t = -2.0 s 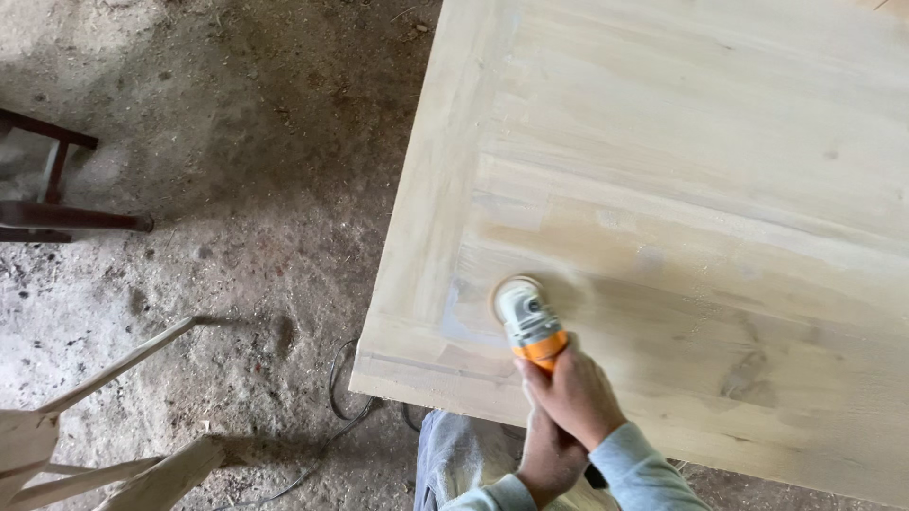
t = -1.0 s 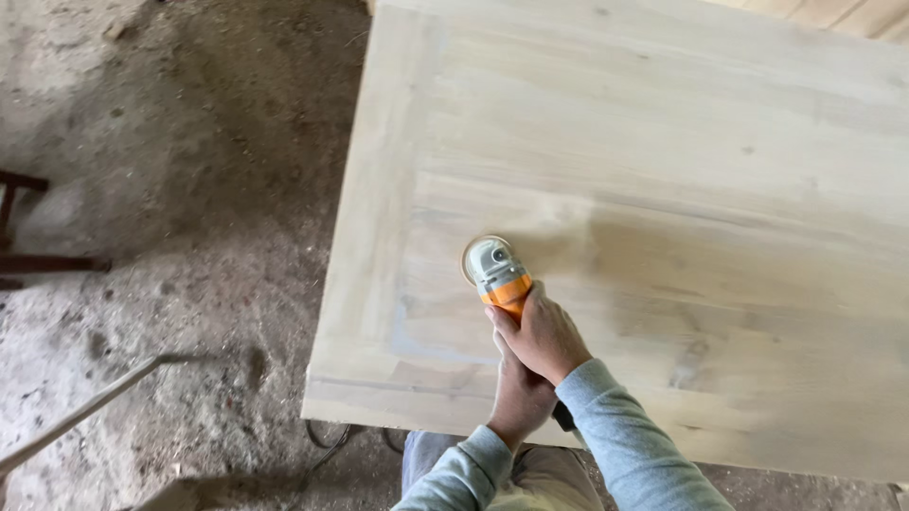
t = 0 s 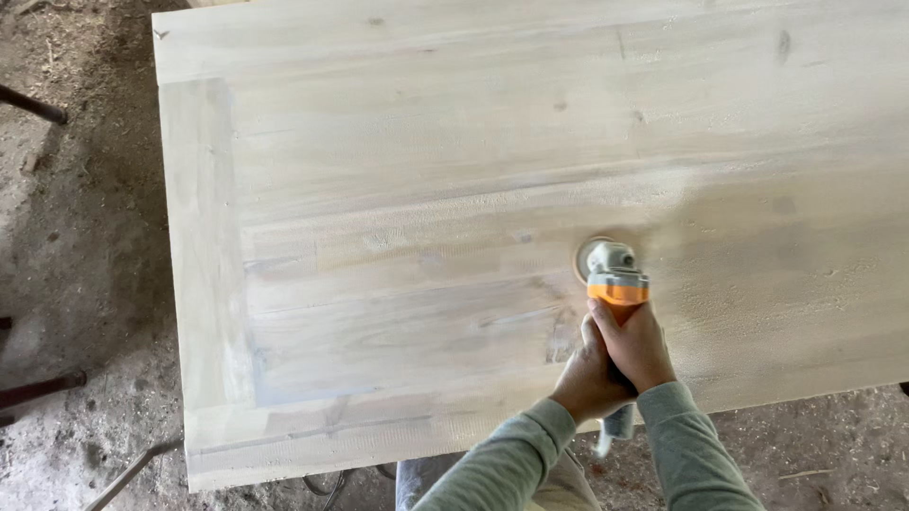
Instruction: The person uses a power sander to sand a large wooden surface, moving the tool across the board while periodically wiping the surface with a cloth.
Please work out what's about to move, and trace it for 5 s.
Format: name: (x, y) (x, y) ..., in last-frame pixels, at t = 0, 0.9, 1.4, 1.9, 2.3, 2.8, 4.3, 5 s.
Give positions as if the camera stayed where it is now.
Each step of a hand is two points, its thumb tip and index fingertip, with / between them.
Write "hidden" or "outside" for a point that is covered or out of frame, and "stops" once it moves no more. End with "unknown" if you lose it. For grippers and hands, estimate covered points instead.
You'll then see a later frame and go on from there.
orange and grey power sander: (618, 288) (366, 326) (277, 313) (346, 313) (438, 294) (576, 274) (327, 293) (519, 265)
left hand: (653, 383)/(603, 317) (407, 402)/(362, 357) (342, 366)/(329, 342) (416, 364)/(385, 338) (513, 348)/(471, 318) (603, 363)/(557, 308) (398, 347)/(364, 318) (586, 331)/(534, 293)
right hand: (595, 303)/(613, 296) (342, 347)/(378, 335) (256, 339)/(293, 316) (332, 338)/(368, 318) (426, 317)/(459, 300) (556, 287)/(581, 277) (314, 319)/(354, 298) (507, 289)/(541, 279)

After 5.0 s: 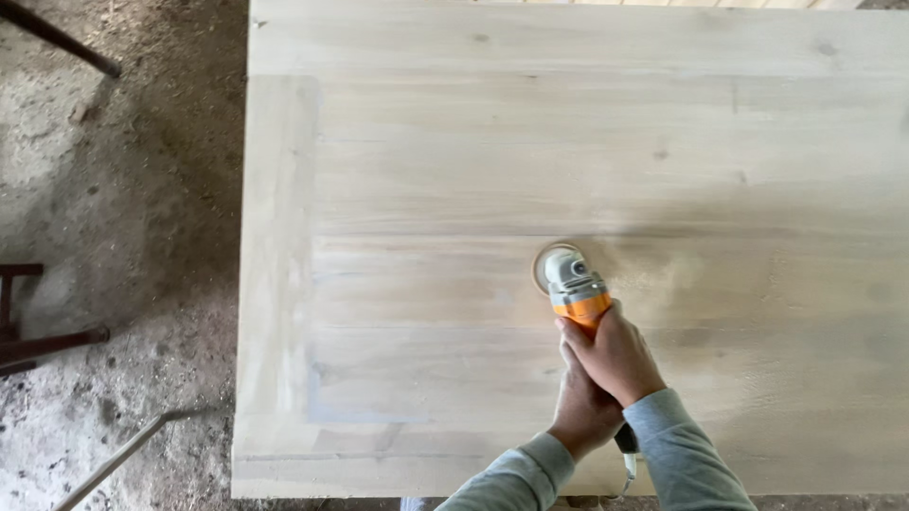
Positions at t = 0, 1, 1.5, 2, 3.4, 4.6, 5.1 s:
orange and grey power sander: (579, 299) (455, 300) (403, 317) (679, 304) (753, 289) (808, 317) outside
left hand: (648, 384)/(592, 332) (495, 385)/(456, 339) (479, 382)/(447, 345) (767, 387)/(711, 341) (807, 378)/(734, 328) outside/(832, 354) outside
right hand: (563, 322)/(598, 315) (435, 319)/(463, 309) (393, 339)/(425, 320) (670, 330)/(696, 319) (735, 306)/(739, 292) (792, 340)/(811, 329) outside

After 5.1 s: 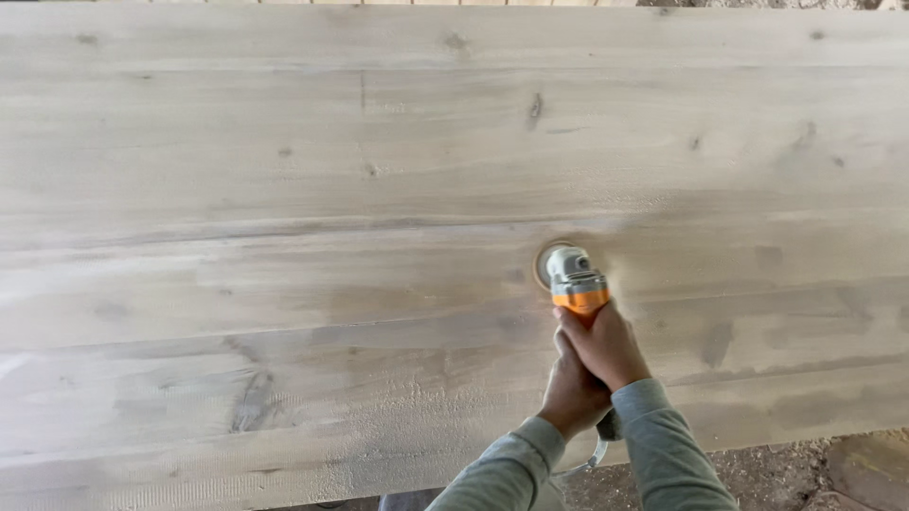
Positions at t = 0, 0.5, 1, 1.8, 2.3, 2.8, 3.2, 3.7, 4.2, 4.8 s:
orange and grey power sander: (581, 294) (562, 291) (417, 313) (355, 346) (529, 320) (612, 321) (517, 319) (405, 336) (357, 362) (468, 350)
left hand: (635, 376)/(585, 333) (592, 382)/(543, 334) (450, 402)/(405, 352) (413, 408)/(395, 375) (592, 397)/(543, 354) (638, 410)/(594, 354) (551, 408)/(503, 348) (444, 413)/(403, 374) (430, 412)/(410, 388) (544, 417)/(503, 380)
right hand: (560, 311)/(585, 304) (541, 307)/(556, 301) (397, 332)/(425, 319) (334, 372)/(369, 352) (511, 338)/(541, 330) (591, 331)/(601, 326) (497, 334)/(520, 324) (380, 355)/(406, 341) (343, 395)/(370, 370) (455, 375)/(484, 357)

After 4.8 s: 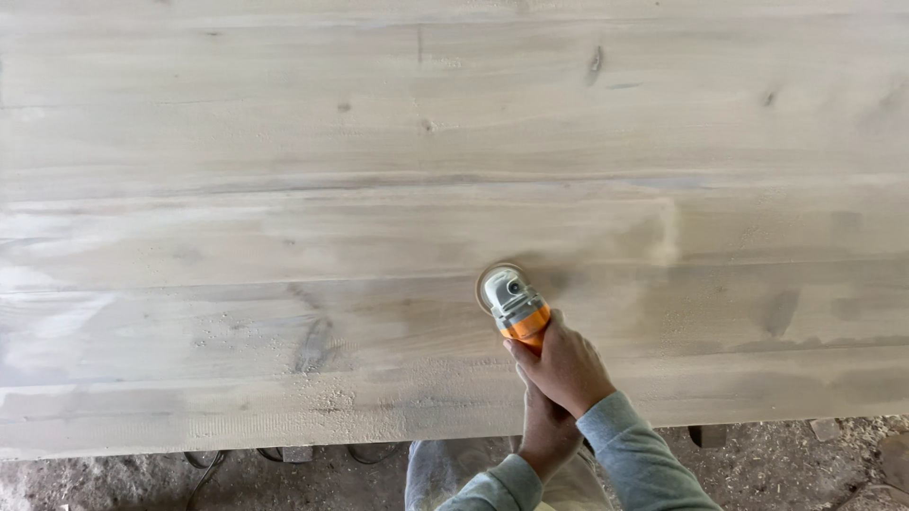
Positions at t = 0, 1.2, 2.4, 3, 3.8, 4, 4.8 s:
orange and grey power sander: (523, 318) (636, 284) (264, 335) (460, 324) (397, 325) (298, 325) (238, 360)
left hand: (600, 389)/(558, 350) (663, 380)/(610, 323) (327, 391)/(300, 360) (516, 408)/(476, 364) (422, 420)/(384, 366) (325, 416)/(289, 365) (285, 430)/(273, 388)
right hand: (508, 342)/(537, 327) (613, 296)/(627, 291) (244, 366)/(282, 340) (443, 349)/(483, 334) (372, 344)/(400, 327) (272, 344)/(314, 326) (219, 389)/(256, 369)

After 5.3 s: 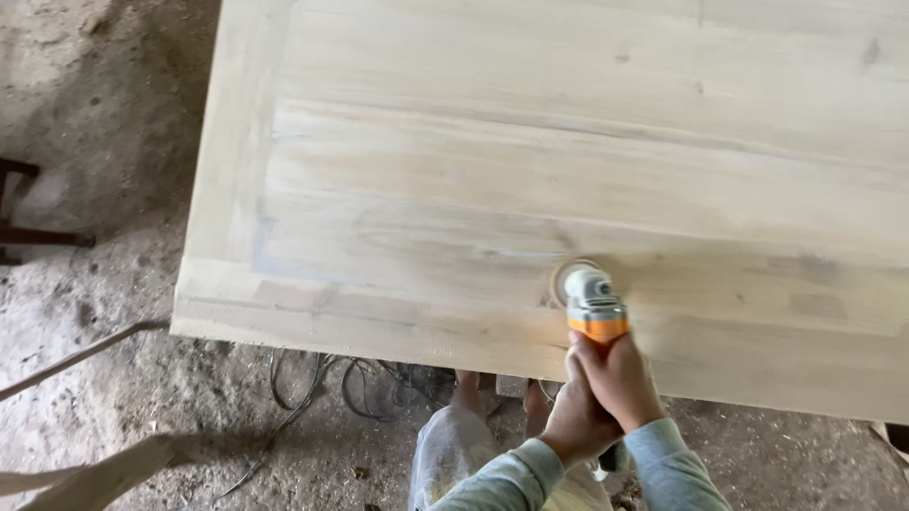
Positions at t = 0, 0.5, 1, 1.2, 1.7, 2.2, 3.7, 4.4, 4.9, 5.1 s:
orange and grey power sander: (598, 321) (443, 306) (338, 303) (439, 309) (523, 290) (323, 257) (723, 311) (871, 340) (727, 298) (665, 294)
left hand: (638, 410)/(609, 365) (468, 390)/(428, 346) (392, 367)/(366, 335) (481, 391)/(461, 345) (529, 386)/(496, 327) (361, 332)/(329, 292) (799, 399)/(750, 356) (893, 441)/(830, 374) (769, 388)/(705, 332) (714, 378)/(657, 333)
right hand: (576, 336)/(596, 332) (420, 328)/(444, 314) (322, 329)/(354, 311) (421, 329)/(451, 317) (498, 302)/(509, 302) (311, 280)/(351, 268) (706, 332)/(729, 330) (841, 348)/(842, 345) (704, 312)/(713, 305) (648, 309)/(654, 301)

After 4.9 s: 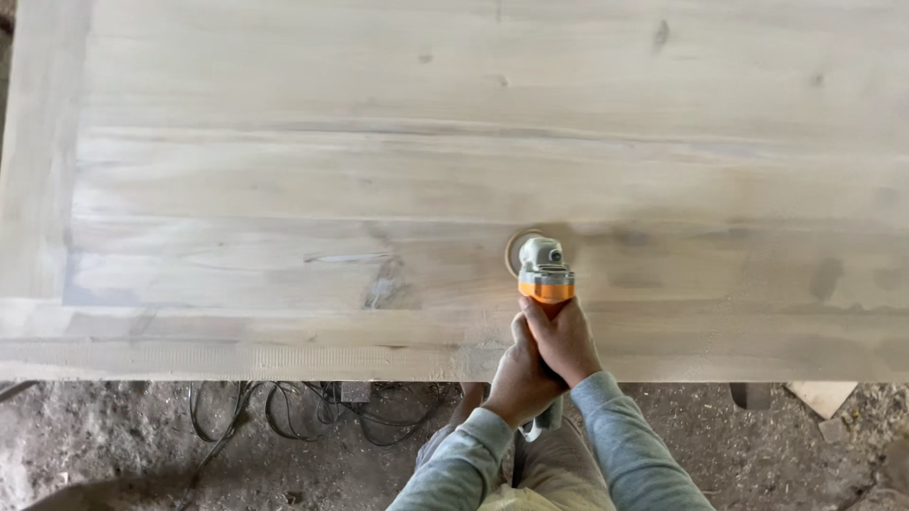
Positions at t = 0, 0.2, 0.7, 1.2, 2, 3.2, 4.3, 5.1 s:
orange and grey power sander: (547, 285) (491, 288) (505, 312) (692, 314) (519, 323) (603, 349) (684, 343) (503, 344)
left hand: (579, 369)/(529, 320) (532, 364)/(487, 326) (568, 368)/(542, 342) (750, 404)/(695, 354) (562, 402)/(510, 364) (682, 425)/(634, 384) (720, 435)/(660, 378) (549, 416)/(502, 378)
right hand: (525, 301)/(546, 292) (471, 304)/(490, 294) (495, 339)/(521, 321) (671, 333)/(680, 327) (500, 343)/(522, 328) (590, 373)/(620, 360) (666, 355)/(674, 347) (485, 369)/(497, 357)

